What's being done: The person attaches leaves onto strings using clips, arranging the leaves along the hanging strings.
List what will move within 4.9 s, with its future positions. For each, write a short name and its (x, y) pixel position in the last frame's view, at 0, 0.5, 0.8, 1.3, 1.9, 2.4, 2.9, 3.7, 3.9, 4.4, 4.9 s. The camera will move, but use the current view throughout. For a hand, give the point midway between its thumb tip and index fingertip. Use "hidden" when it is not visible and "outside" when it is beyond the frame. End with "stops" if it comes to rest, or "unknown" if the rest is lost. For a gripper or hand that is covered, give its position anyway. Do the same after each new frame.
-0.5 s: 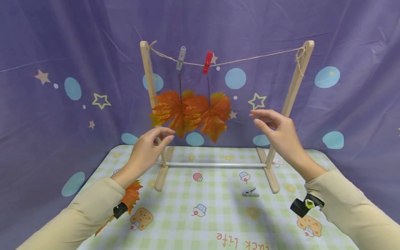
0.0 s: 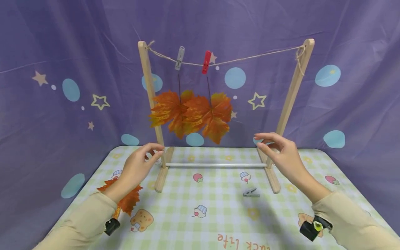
left hand: (158, 150) (154, 157) (149, 159) (139, 160) (132, 161) (128, 169) (126, 174) (126, 174) (126, 174) (125, 174) (121, 173)
right hand: (251, 140) (251, 161) (250, 171) (249, 180) (249, 182) (250, 183) (250, 179) (251, 180) (251, 180) (249, 187) (247, 190)

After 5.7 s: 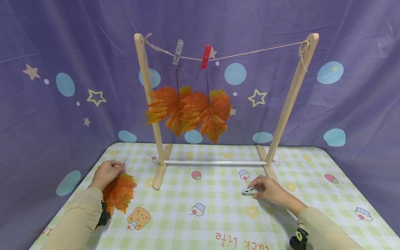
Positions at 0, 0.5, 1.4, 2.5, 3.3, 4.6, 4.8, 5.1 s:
orange maple leaf: (118, 192) (123, 193) (126, 199) (156, 186) (185, 175) (231, 163) (236, 159) (244, 151)
left hand: (119, 168) (126, 161) (132, 162) (159, 154) (186, 143) (235, 135) (241, 130) (248, 120)

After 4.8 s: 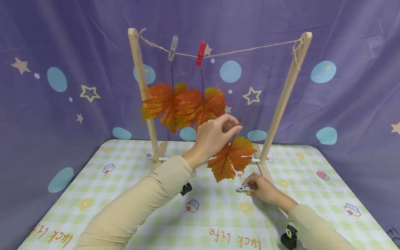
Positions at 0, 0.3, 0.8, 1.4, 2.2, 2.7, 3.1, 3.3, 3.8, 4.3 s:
orange maple leaf: (230, 156) (237, 149) (237, 135) (237, 123) (238, 117) (237, 115) (239, 116) (241, 114) (243, 111) (244, 112)
pale gray clothespin: (244, 188) (244, 188) (244, 187) (251, 171) (265, 144) (269, 126) (264, 111) (264, 104) (268, 84) (264, 66)
left hand: (235, 127) (242, 118) (242, 103) (240, 89) (240, 84) (239, 84) (239, 82) (240, 79) stops
right hand: (239, 189) (239, 189) (239, 187) (248, 170) (265, 143) (267, 127) (264, 111) (264, 104) (268, 85) (265, 66)

